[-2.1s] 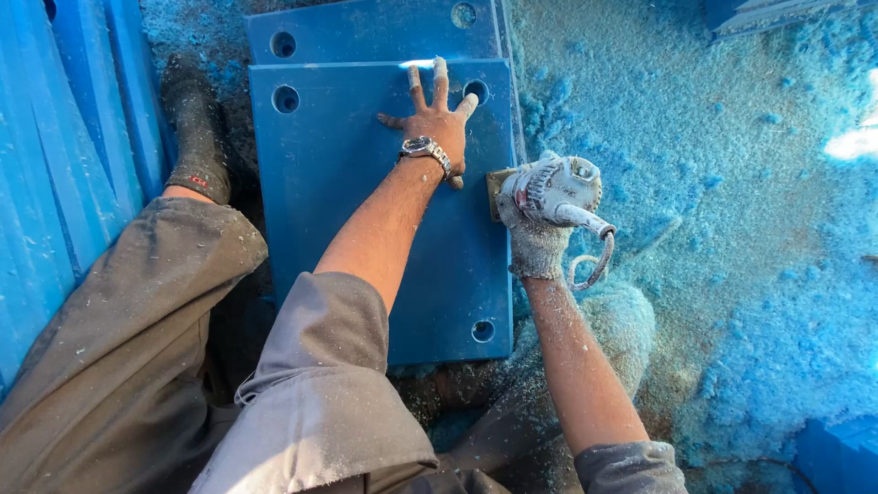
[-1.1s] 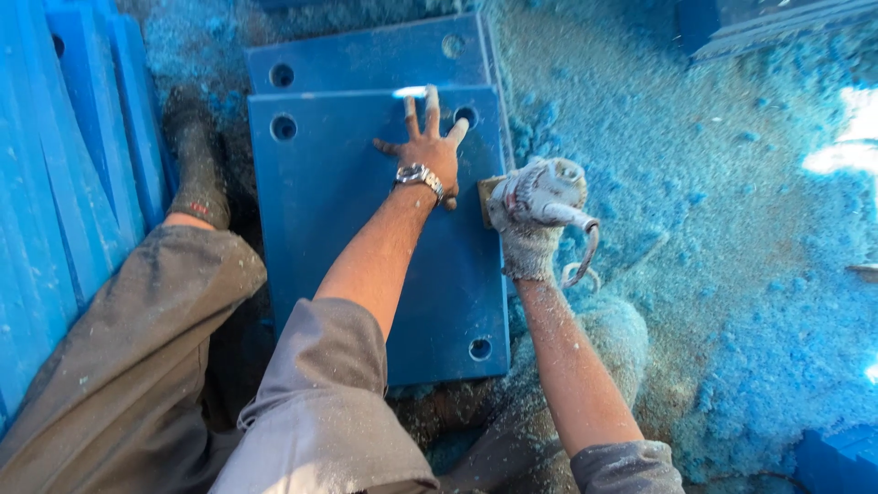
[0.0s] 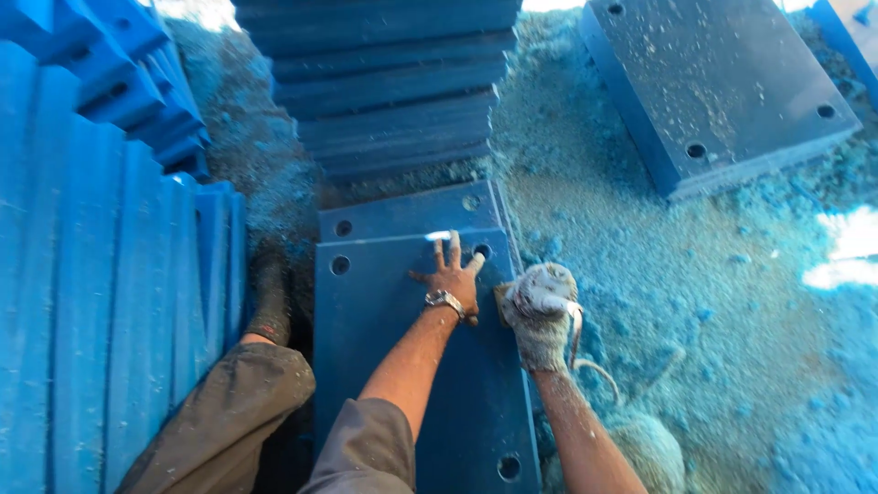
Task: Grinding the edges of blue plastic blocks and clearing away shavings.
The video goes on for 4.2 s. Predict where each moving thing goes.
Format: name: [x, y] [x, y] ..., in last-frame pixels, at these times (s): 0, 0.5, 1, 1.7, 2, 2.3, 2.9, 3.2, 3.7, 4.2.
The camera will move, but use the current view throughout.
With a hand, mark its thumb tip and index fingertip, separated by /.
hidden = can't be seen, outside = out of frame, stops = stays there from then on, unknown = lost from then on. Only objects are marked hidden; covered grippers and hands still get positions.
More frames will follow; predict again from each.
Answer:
grey handheld electric trim router: [540, 292] [538, 284] [543, 272] [545, 260] [545, 255] [545, 251] [546, 242] [547, 237] [532, 240] [531, 236]
right hand: [508, 302]/[528, 281] [501, 297]/[525, 277] [504, 287]/[531, 269] [505, 277]/[534, 259] [504, 271]/[532, 253] [506, 267]/[532, 251] [506, 258]/[533, 244] [507, 254]/[534, 240] [498, 252]/[520, 233] [502, 244]/[527, 222]

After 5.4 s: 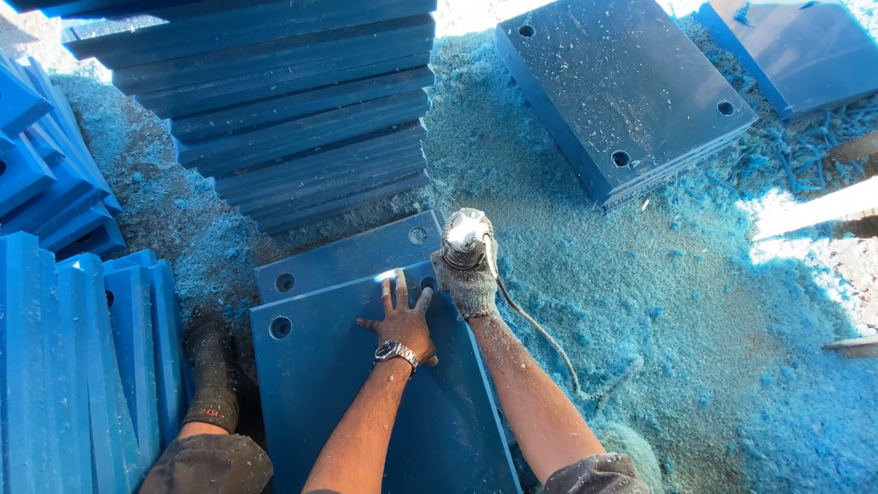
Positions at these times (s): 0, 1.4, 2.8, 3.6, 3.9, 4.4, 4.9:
grey handheld electric trim router: [465, 242] [456, 212] [471, 218] outside outside outside outside
blue plastic block with four holes: [381, 405] [384, 409] [380, 407] [345, 407] stops
left hand: [436, 365]/[430, 289] [435, 357]/[428, 287] [433, 351]/[426, 284] [584, 475]/[573, 399] outside/[661, 479] outside outside
right hand: [433, 259]/[455, 237] [429, 236]/[459, 207] [442, 232]/[460, 216] [600, 484]/[566, 434] outside outside outside

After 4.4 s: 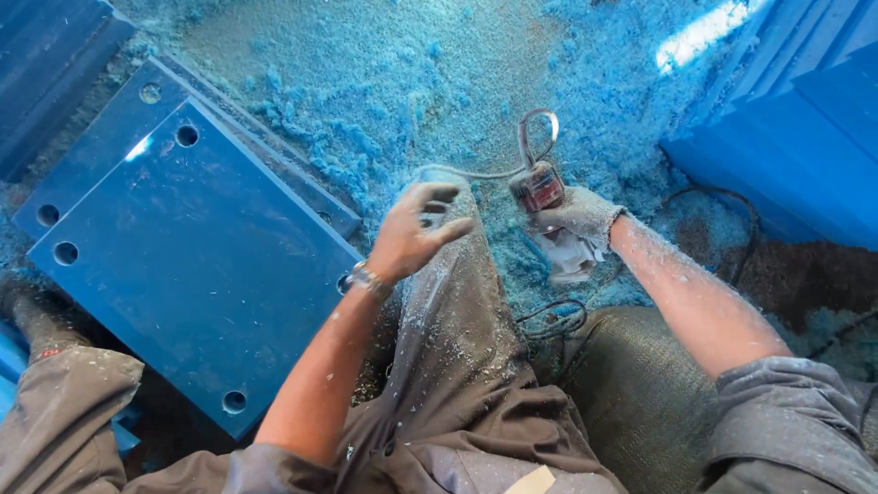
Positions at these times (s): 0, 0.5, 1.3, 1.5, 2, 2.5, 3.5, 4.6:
grey handheld electric trim router: [551, 217] [560, 224] [508, 238] [508, 238] [508, 238] hidden hidden hidden
blue plastic block with four holes: [196, 263] [196, 263] [196, 263] [198, 270] [215, 278] [190, 210] outside hidden
left hand: [472, 227]/[455, 190] [360, 245]/[345, 228] [219, 274]/[199, 280] [176, 332]/[150, 360] [133, 372]/[173, 384] [18, 350]/[85, 342] outside unknown
right hand: [538, 226]/[537, 217] [546, 236]/[564, 222] [340, 225]/[339, 206] [309, 265]/[315, 237] [305, 238]/[340, 251] [328, 225]/[338, 223] unknown

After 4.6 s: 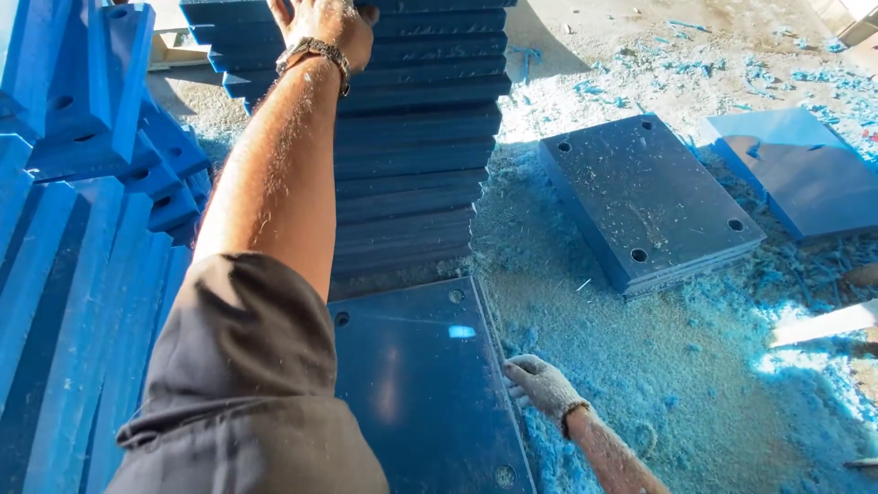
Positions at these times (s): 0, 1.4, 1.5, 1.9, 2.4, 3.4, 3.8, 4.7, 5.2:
blue plastic block with four holes, speckled with shavings: [650, 192] [650, 192] [650, 192] [650, 192] [650, 192] [661, 191] [635, 185] [620, 309] [601, 310]
left hand: [369, 14]/outside [476, 105]/[455, 70] [475, 66]/[458, 65] [484, 65]/[462, 58] [525, 104]/[507, 76] [531, 410]/[521, 400] [525, 414]/[517, 408] [502, 261]/[479, 257] [494, 265]/[481, 287]
right hand: [507, 366]/[506, 367] [471, 428]/[488, 384] [468, 422]/[490, 382] [473, 418]/[495, 382] [475, 418]/[497, 382] [599, 267]/[619, 232] [596, 275]/[610, 251] [668, 478]/[658, 408] outside/[646, 432]

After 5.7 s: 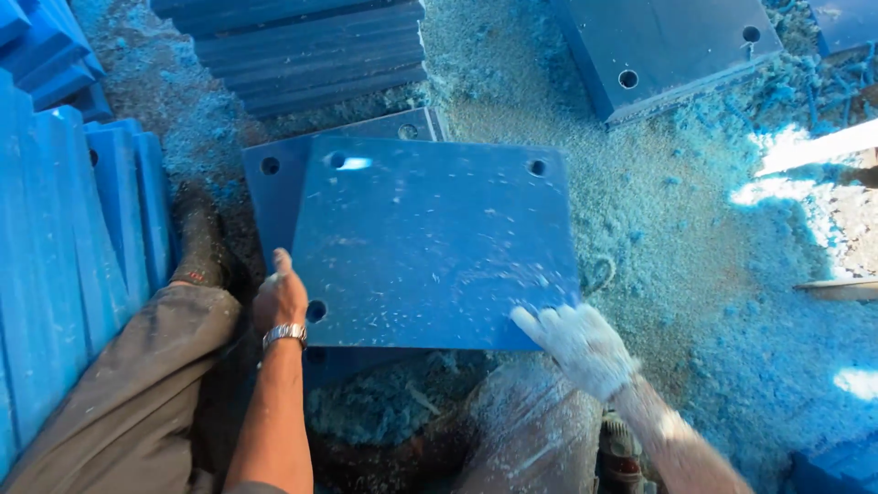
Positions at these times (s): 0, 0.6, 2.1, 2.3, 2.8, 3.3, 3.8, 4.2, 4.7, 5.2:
blue plastic block with four holes, speckled with shavings: [435, 247] [387, 250] [391, 254] [389, 247] stops
left hand: [277, 249]/[288, 282] [279, 249]/[259, 261] [300, 244]/[266, 235] [349, 252]/[332, 236] [370, 279]/[365, 260] [353, 283]/[361, 249] [378, 310]/[379, 273] [381, 318]/[382, 283] [435, 332]/[441, 298] [510, 373]/[517, 344]
right hand: [551, 338]/[519, 311] [515, 309]/[525, 272] [501, 292]/[516, 277] [508, 295]/[530, 278] [491, 318]/[500, 314] [482, 329]/[487, 300] [595, 298]/[616, 274] [648, 387]/[654, 369] [681, 478]/[697, 465] outside

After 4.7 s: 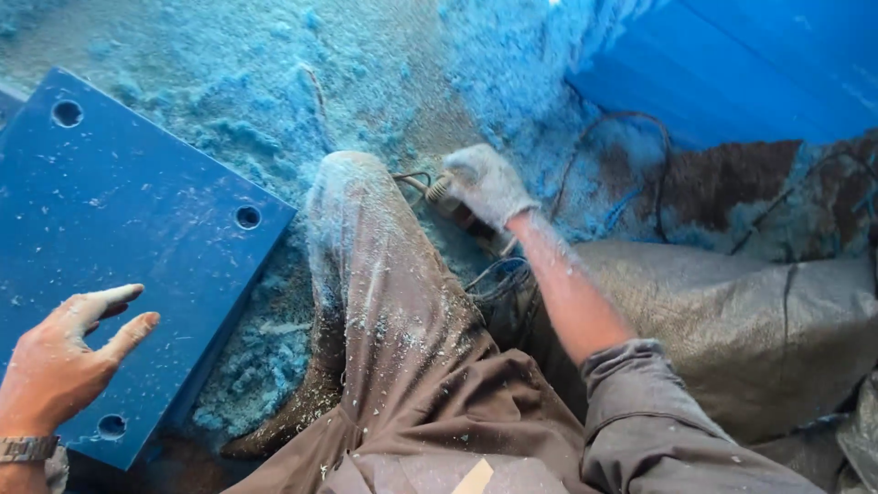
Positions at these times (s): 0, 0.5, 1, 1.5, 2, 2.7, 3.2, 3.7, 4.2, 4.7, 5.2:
purple plastic dustpan: hidden hidden hidden outside outside outside outside outside [199, 155] [402, 97] [261, 100]
left hand: [155, 322]/[132, 292] [215, 287]/[204, 258] [234, 281]/[221, 261] [111, 260]/[95, 257] [60, 380]/[40, 395] outside outside unknown
right hand: [454, 187]/[454, 167] [486, 200]/[485, 187] [431, 183]/[420, 169] [110, 335]/[104, 345] unknown

